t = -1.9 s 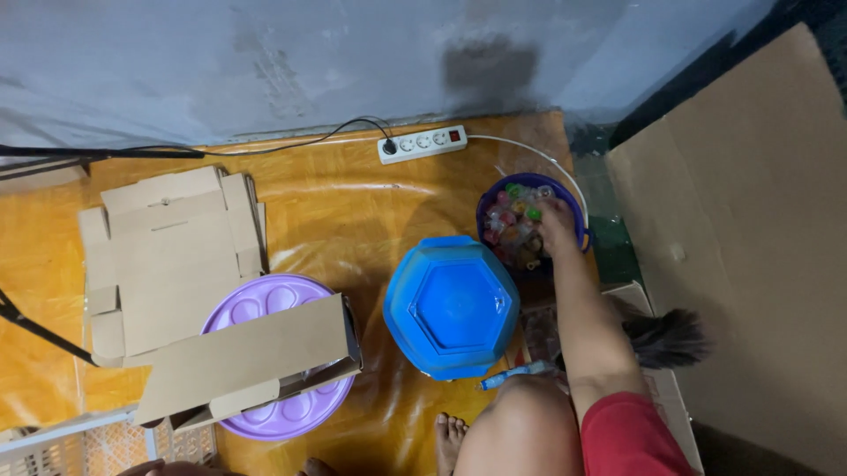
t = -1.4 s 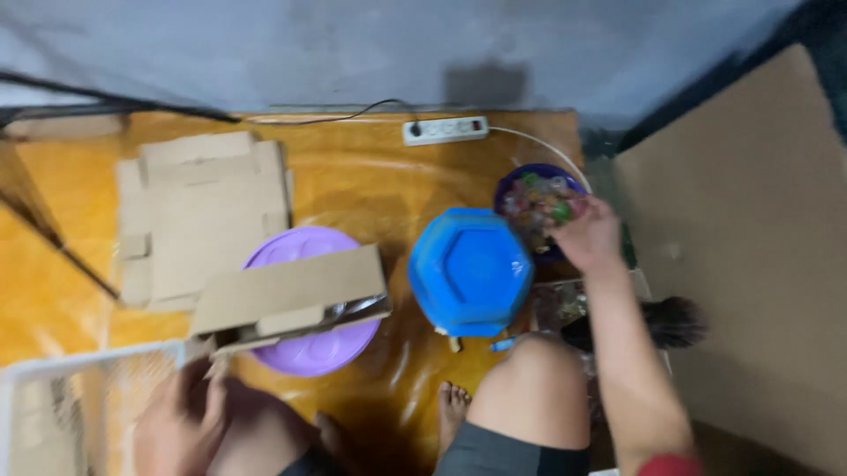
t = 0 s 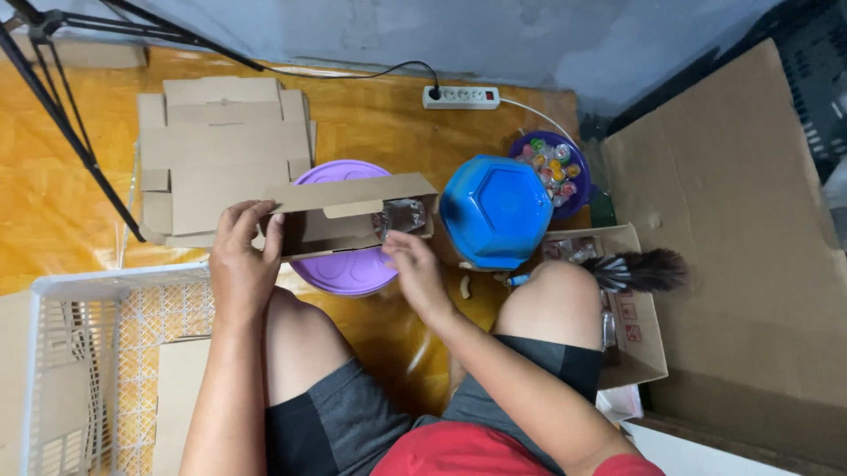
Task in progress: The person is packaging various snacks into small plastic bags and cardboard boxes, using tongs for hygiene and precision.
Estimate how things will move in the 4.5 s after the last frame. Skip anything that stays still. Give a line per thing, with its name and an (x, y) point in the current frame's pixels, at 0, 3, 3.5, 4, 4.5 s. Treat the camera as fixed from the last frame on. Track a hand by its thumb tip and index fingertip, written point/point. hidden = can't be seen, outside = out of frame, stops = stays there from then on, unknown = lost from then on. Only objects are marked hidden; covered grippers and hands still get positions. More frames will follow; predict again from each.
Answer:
small clear plastic bag: hidden hidden hidden (619, 402) (654, 417)
right hand: (392, 249)/(388, 233) (608, 401)/(619, 404) (602, 398)/(610, 404) (597, 399)/(614, 398) (676, 419)/(682, 427)

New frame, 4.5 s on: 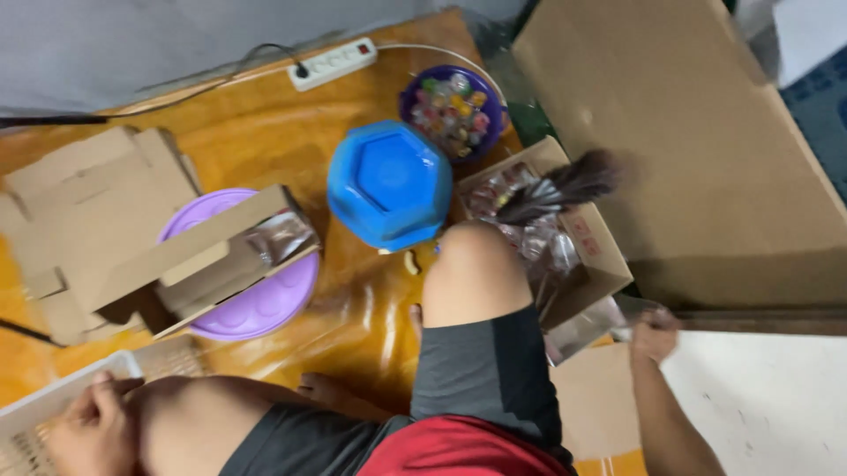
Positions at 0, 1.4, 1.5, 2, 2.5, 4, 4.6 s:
blue hexagonal lid: (389, 184) (389, 184) (389, 184) (389, 184) (389, 184) (486, 109) (526, 175)
small clear plastic bag: (635, 312) (319, 314) (318, 320) (326, 308) (328, 294) (327, 330) (337, 332)
left hand: (102, 374)/(126, 380) (304, 300)/(304, 301) (300, 301)/(304, 304) (300, 308)/(306, 309) (317, 315)/(310, 306) (310, 322)/(307, 317) (319, 322)/(314, 318)
right hand: (656, 308)/(664, 312) (323, 278)/(323, 283) (318, 279)/(320, 287) (339, 300)/(333, 291) (341, 281)/(346, 273) (455, 157)/(484, 117) (506, 191)/(531, 179)

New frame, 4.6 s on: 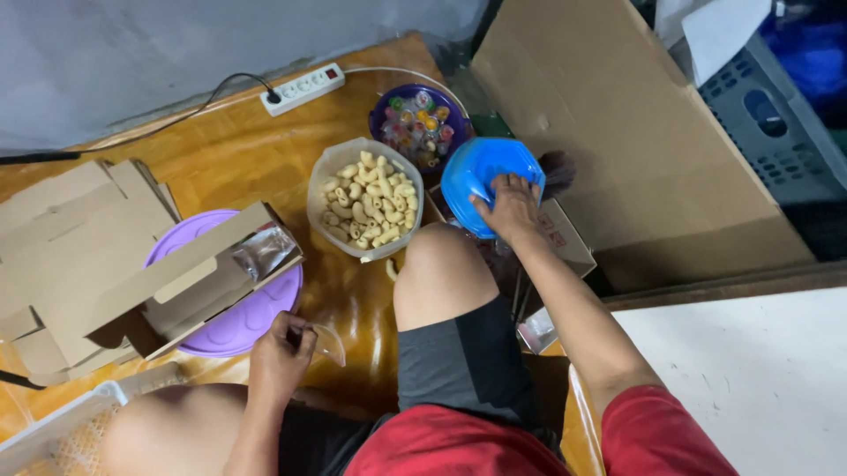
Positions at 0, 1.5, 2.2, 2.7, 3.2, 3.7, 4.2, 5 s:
metal tongs: hidden (415, 236) (387, 227) (390, 223) (382, 224) (379, 217) (405, 206) (383, 229)
small clear plastic bag: (327, 344) (343, 323) (353, 308) (360, 280) (359, 280) (360, 285) (357, 294) (357, 301)
left hand: (309, 335)/(304, 332) (321, 316)/(314, 323) (332, 306)/(326, 307) (338, 285)/(331, 282) (334, 281)/(327, 279) (336, 289)/(331, 290) (334, 296)/(330, 299) (336, 302)/(332, 305)
right hand: (476, 198)/(497, 186) (437, 262)/(443, 241) (409, 257)/(416, 237) (419, 251)/(421, 234) (407, 252)/(412, 229) (411, 242)/(412, 218) (438, 241)/(436, 213) (409, 261)/(413, 240)

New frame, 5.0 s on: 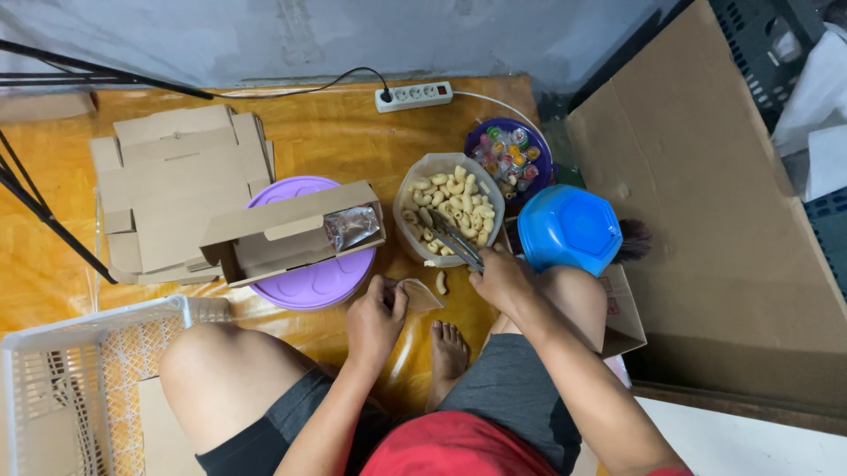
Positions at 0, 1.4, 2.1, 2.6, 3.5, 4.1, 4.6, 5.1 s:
metal tongs: (455, 239) (512, 279) (532, 254) (490, 227) (516, 263) (523, 242) (478, 222) (511, 242)
small clear plastic bag: (418, 296) (452, 246) (435, 265) (442, 271) (449, 230) (445, 253) (448, 268) (442, 247)
left hand: (400, 291)/(394, 293) (436, 239)/(430, 240) (418, 269)/(412, 268) (423, 276)/(419, 272) (427, 215)/(422, 218) (430, 254)/(424, 255) (424, 273)/(423, 273) (418, 242)/(416, 246)
right hand: (471, 276)/(479, 259) (546, 327)/(544, 287) (560, 295)/(562, 265) (504, 262)/(513, 245) (551, 314)/(548, 274) (542, 283)/(548, 254) (505, 259)/(509, 239) (533, 283)/(531, 253)

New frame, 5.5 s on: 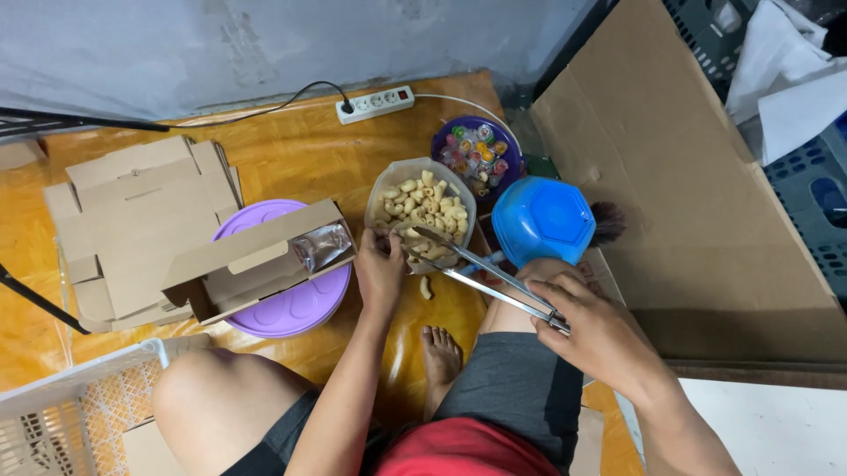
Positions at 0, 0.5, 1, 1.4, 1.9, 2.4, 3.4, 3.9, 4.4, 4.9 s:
metal tongs: (487, 276) (472, 233) (425, 208) (475, 225) (508, 266) (478, 217) (505, 254) (504, 251) (482, 260) (494, 232)
small clear plastic bag: (418, 246) (426, 262) (423, 262) (418, 252) (419, 241) (425, 257) (421, 234) (425, 236) (430, 241) (420, 258)
left hand: (394, 233)/(391, 242) (402, 262)/(401, 265) (400, 266)/(400, 267) (395, 247)/(392, 249) (394, 236)/(392, 238) (405, 254)/(403, 255) (393, 226)/(392, 229) (399, 232)/(395, 230) (413, 241)/(409, 237) (400, 260)/(395, 259)
right hand: (537, 324)/(530, 280) (504, 268)/(502, 240) (463, 234)/(453, 215) (513, 264)/(501, 234) (550, 305)/(535, 268) (492, 242)/(501, 222) (548, 299)/(535, 263) (540, 300)/(533, 265) (513, 294)/(514, 267) (522, 270)/(525, 244)

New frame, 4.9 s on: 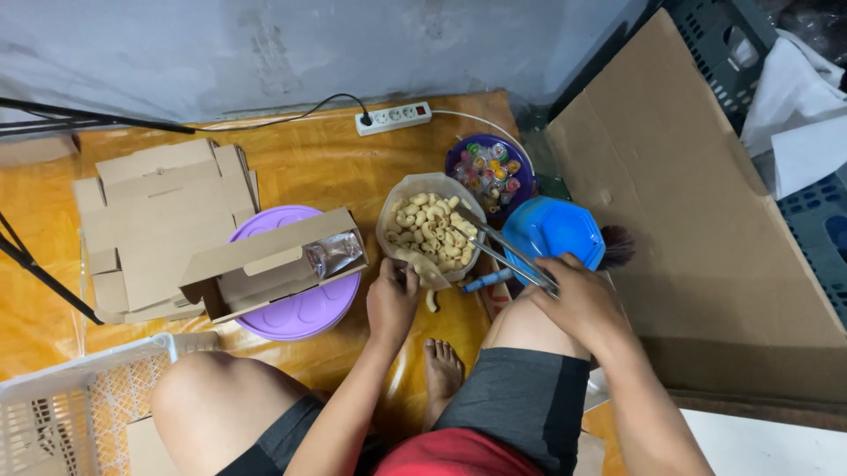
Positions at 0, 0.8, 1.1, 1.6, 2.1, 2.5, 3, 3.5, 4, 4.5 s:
metal tongs: (504, 250) (472, 230) (479, 238) (505, 274) (513, 248) (453, 217) (463, 225) (504, 278) (507, 275) (473, 200)
small clear plastic bag: (429, 271) (428, 271) (429, 268) (424, 253) (428, 257) (430, 265) (429, 261) (426, 252) (424, 249) (453, 258)
left hand: (409, 271)/(404, 270) (405, 271)/(403, 271) (408, 267)/(405, 268) (401, 245)/(399, 249) (412, 251)/(407, 254) (406, 261)/(403, 264) (404, 254)/(402, 258) (397, 244)/(397, 246) (394, 240)/(395, 244) (447, 246)/(446, 249)
right hand: (530, 290)/(534, 263) (499, 262)/(498, 239) (496, 265)/(499, 243) (556, 319)/(540, 281) (541, 293)/(542, 261) (492, 246)/(486, 226) (498, 253)/(491, 234) (555, 319)/(538, 281) (552, 318)/(536, 282) (473, 266)/(481, 258)

